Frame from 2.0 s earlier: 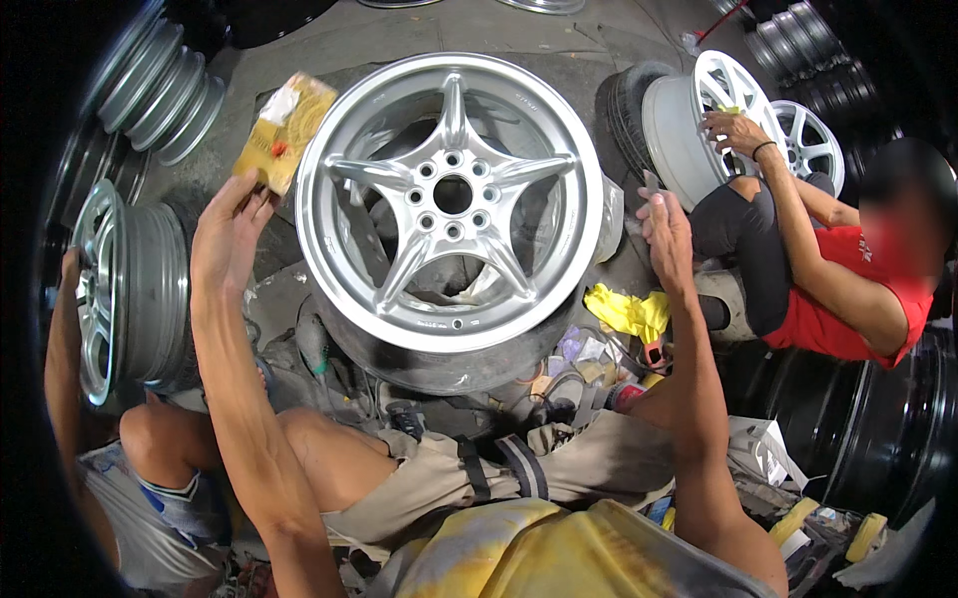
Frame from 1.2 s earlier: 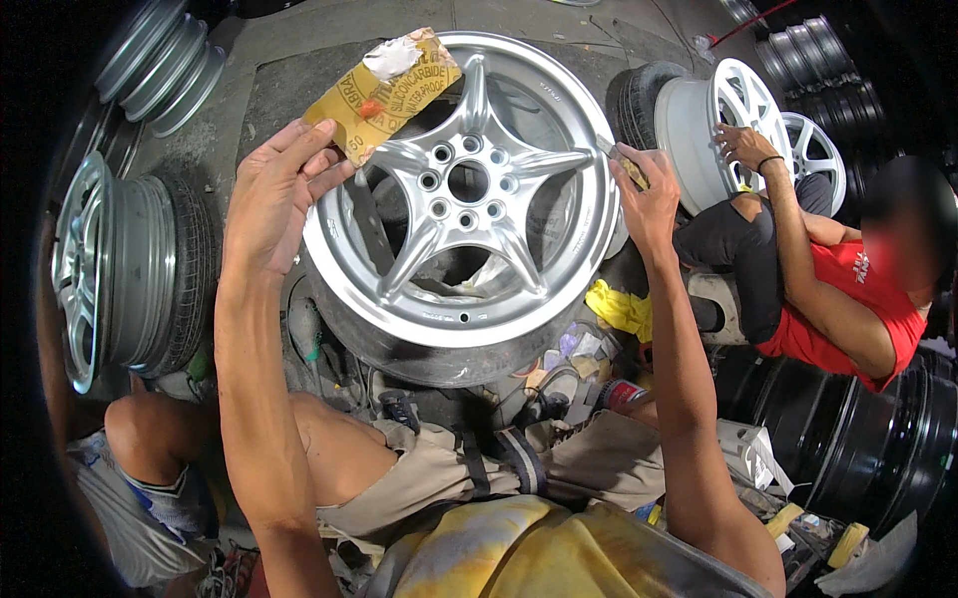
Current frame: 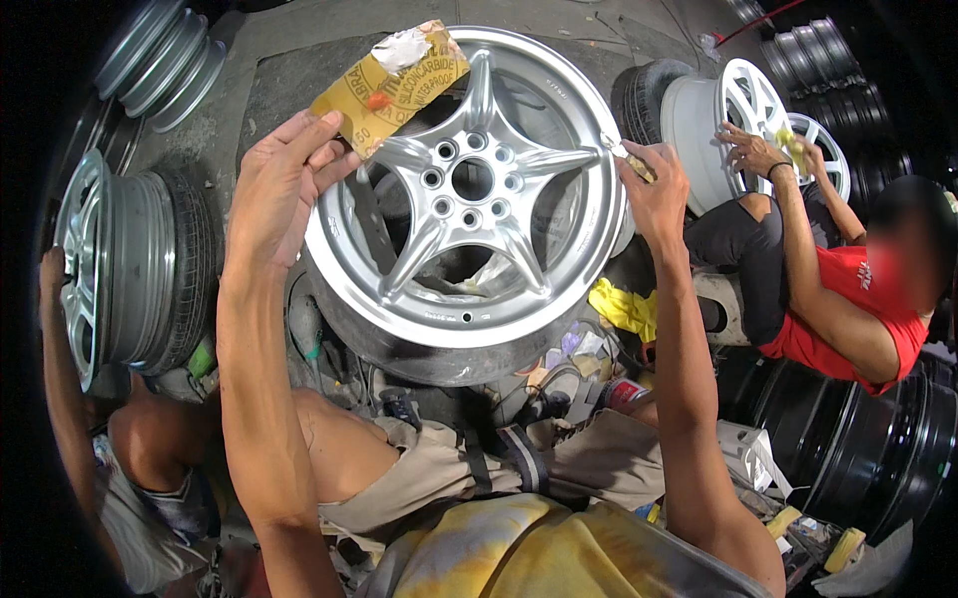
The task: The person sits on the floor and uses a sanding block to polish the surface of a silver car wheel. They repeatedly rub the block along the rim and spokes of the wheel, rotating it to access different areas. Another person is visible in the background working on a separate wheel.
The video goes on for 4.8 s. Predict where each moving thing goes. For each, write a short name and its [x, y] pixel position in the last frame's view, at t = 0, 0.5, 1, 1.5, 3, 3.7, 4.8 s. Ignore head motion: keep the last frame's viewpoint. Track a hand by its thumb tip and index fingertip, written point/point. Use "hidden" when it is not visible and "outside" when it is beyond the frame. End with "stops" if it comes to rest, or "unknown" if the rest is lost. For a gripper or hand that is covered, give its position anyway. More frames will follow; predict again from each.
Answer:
yellow sandpaper card with putty: [391, 87] [391, 87] [392, 87] [391, 88] [501, 138] [452, 103] [444, 101]
small putty knife blade: [635, 163] [635, 164] [634, 171] [633, 170] [546, 237] [636, 171] [643, 176]
left hand: [334, 116]/[352, 112] [335, 113]/[351, 112] [336, 114]/[354, 113] [336, 114]/[351, 111] [454, 145]/[457, 147] [396, 122]/[404, 136] [385, 126]/[396, 133]
right hand: [625, 163]/[631, 145] [625, 163]/[632, 146] [621, 166]/[631, 151] [623, 168]/[631, 152] [523, 250]/[516, 218] [630, 172]/[640, 157] [643, 178]/[649, 164]

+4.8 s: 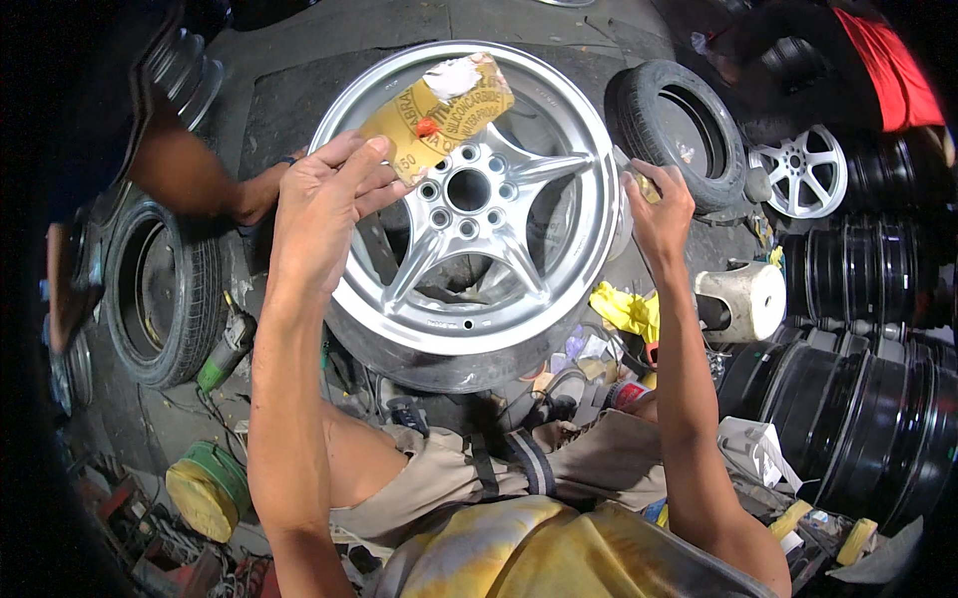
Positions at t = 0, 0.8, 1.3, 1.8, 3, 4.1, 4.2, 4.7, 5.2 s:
yellow sandpaper card with putty: [437, 115] [373, 259] [394, 254] [406, 99] [273, 98] stops
small putty knife blade: [638, 178] [622, 169] [625, 186] [602, 312] [582, 99] [550, 67] stops
left hand: [382, 142]/[393, 148] [334, 253]/[345, 248] [353, 243]/[360, 242] [357, 100]/[357, 97] [231, 158]/[252, 143] stops
right hand: [638, 180]/[644, 166] [630, 162]/[615, 164] [631, 169]/[614, 165] [615, 299]/[596, 304] [580, 110]/[575, 91] [570, 68]/[551, 51] stops

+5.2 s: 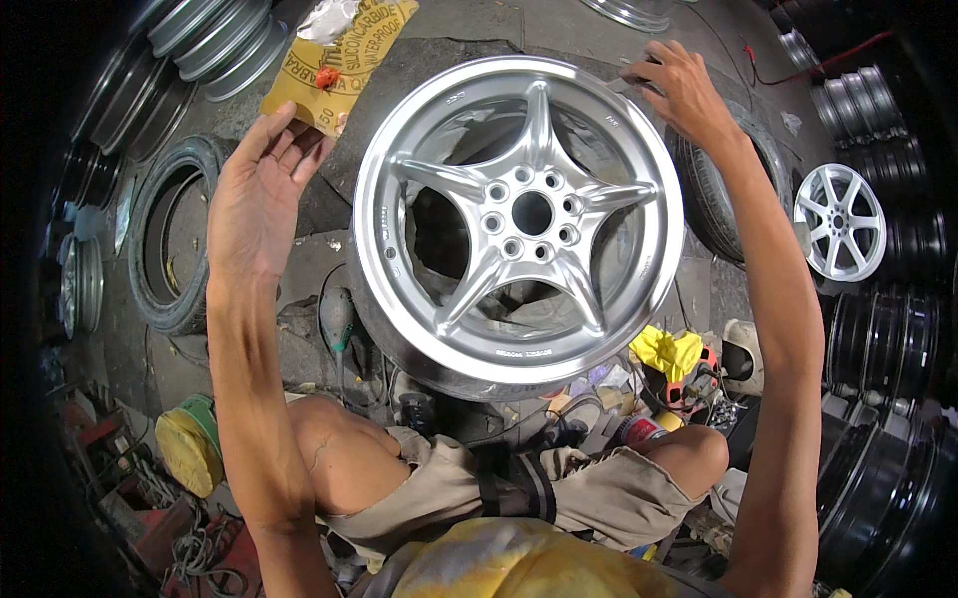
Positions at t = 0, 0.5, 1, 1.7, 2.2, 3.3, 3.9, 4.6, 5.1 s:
yellow sandpaper card with putty: [337, 57] [336, 56] [329, 62] [333, 61] [334, 58] [326, 58] [451, 341] [446, 137] [375, 74]
small putty knife blade: [629, 85] [630, 86] [637, 87] [644, 82] [626, 87] [627, 87] [648, 102] [700, 275] [715, 281]
left hand: [273, 115]/[298, 103] [272, 115]/[298, 102] [272, 114]/[297, 105] [270, 115]/[296, 103] [275, 112]/[300, 103] [268, 115]/[292, 105] [410, 311]/[416, 310] [399, 133]/[406, 141] [323, 112]/[343, 110]
right hand: [648, 87]/[633, 65] [647, 81]/[638, 61] [637, 87]/[636, 75] [643, 83]/[641, 71] [640, 89]/[631, 73] [644, 92]/[630, 71] [657, 104]/[648, 114] [709, 268]/[690, 272] [722, 275]/[712, 277]

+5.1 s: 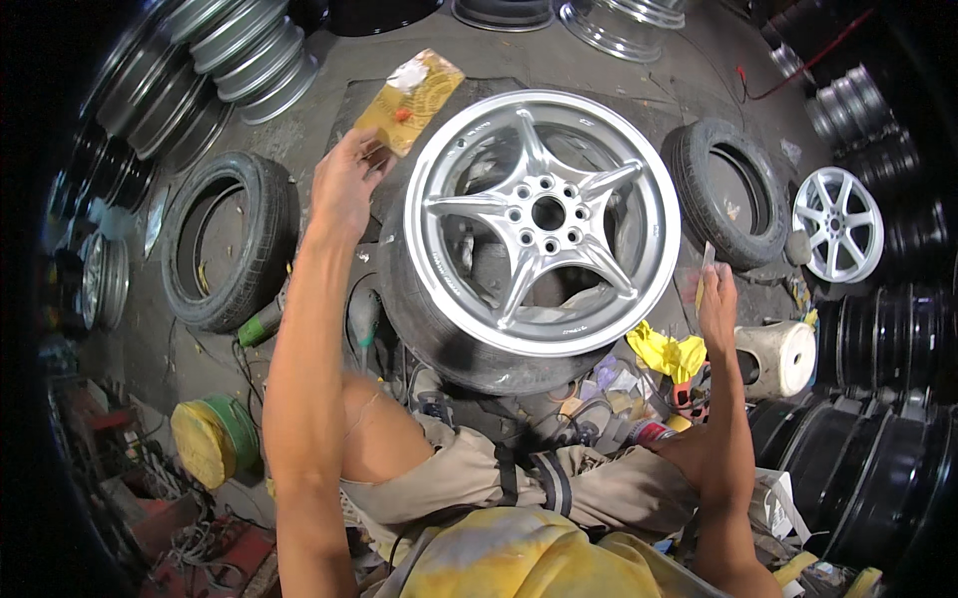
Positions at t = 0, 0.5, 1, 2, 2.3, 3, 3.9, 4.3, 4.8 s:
yellow sandpaper card with putty: [409, 102] [401, 125] [354, 132] [389, 46] [345, 125] [345, 110] [378, 113] [528, 168] [556, 189]
small putty knife blade: [705, 274] [726, 280] [689, 316] [748, 295] [692, 236] [708, 208] [713, 251] [626, 272] [579, 266]
left hand: [368, 129]/[382, 129] [357, 154]/[372, 149] [315, 167]/[331, 161] [332, 87]/[352, 84] [293, 154]/[308, 157] [303, 144]/[314, 143] [337, 161]/[351, 162] [474, 201]/[489, 204] [503, 211]/[513, 222]
right hand: [710, 266]/[702, 271] [716, 288]/[722, 278] [680, 322]/[699, 301] [748, 302]/[732, 295] [698, 242]/[692, 240] [711, 211]/[701, 213] [717, 259]/[709, 250] [621, 286]/[616, 257] [589, 286]/[584, 263]

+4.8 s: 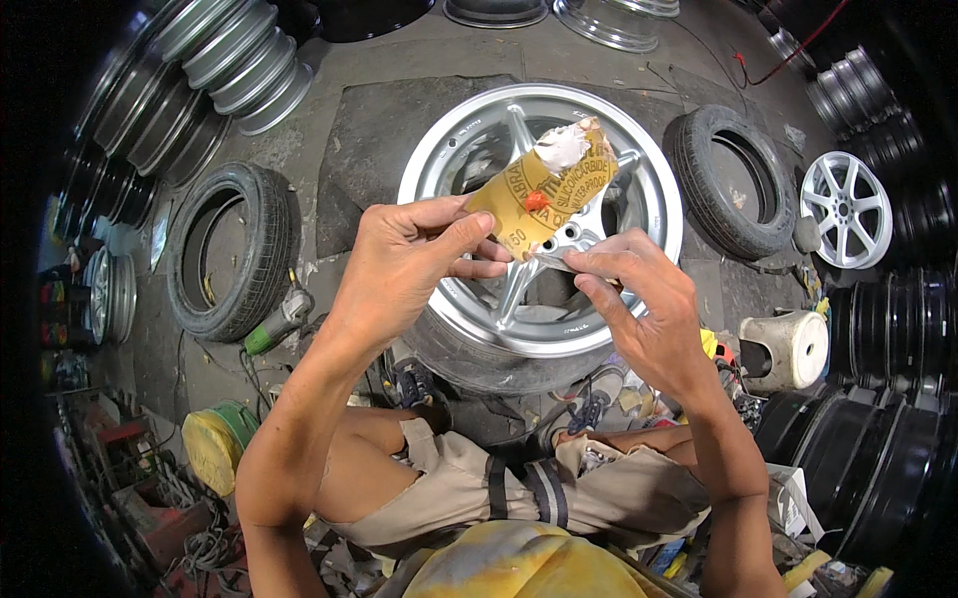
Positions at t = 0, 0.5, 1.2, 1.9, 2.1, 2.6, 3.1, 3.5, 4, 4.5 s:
silver five-spoke car wheel: [545, 224] [545, 224] [545, 224] [545, 224] [545, 224] [545, 224] [545, 224] [545, 214] [545, 200] [526, 191]
yellow sandpaper card with putty: [543, 187] [379, 110] [383, 122] [385, 119] [384, 119] [376, 108] [332, 158] [462, 278] [449, 175] [449, 172]
small putty knife blade: [572, 266] [624, 223] [668, 164] [670, 164] [668, 165] [674, 141] [702, 190] [677, 159] [706, 206] [700, 197]
left hand: [489, 213]/[502, 223] [334, 161]/[346, 169] [338, 165]/[352, 167] [337, 164]/[352, 163] [337, 164]/[353, 161] [330, 145]/[345, 150] [305, 185]/[316, 189] [425, 262]/[431, 263] [415, 171]/[419, 174] [413, 170]/[420, 168]
right hand: [583, 287]/[577, 263] [620, 234]/[614, 219] [668, 167]/[667, 154] [667, 166]/[666, 153] [667, 168]/[666, 154] [684, 144]/[679, 139] [709, 189]/[700, 197] [683, 152]/[670, 160] [714, 200]/[701, 205] [707, 191]/[697, 196]

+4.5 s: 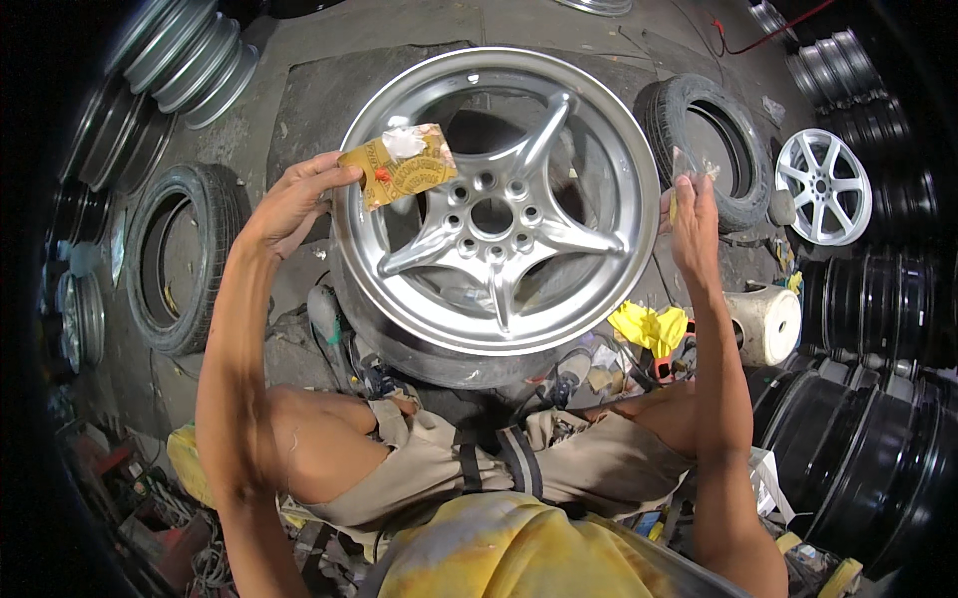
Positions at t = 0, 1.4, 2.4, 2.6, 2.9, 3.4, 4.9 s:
yellow sandpaper card with putty: [398, 164] [409, 92] [392, 95] [394, 94] [394, 95] [392, 95] [385, 94]
small putty knife blade: [677, 182] [665, 155] [661, 146] [663, 149] [661, 145] [660, 141] [677, 143]
left hand: [356, 170]/[366, 161] [363, 111]/[378, 120] [350, 115]/[363, 125] [349, 114]/[365, 122] [349, 116]/[362, 125] [348, 118]/[363, 124] [337, 118]/[359, 121]
right hand: [685, 178]/[673, 181] [657, 149]/[662, 136] [651, 143]/[655, 129] [652, 143]/[656, 129] [650, 143]/[654, 129] [652, 136]/[656, 120] [667, 139]/[674, 131]

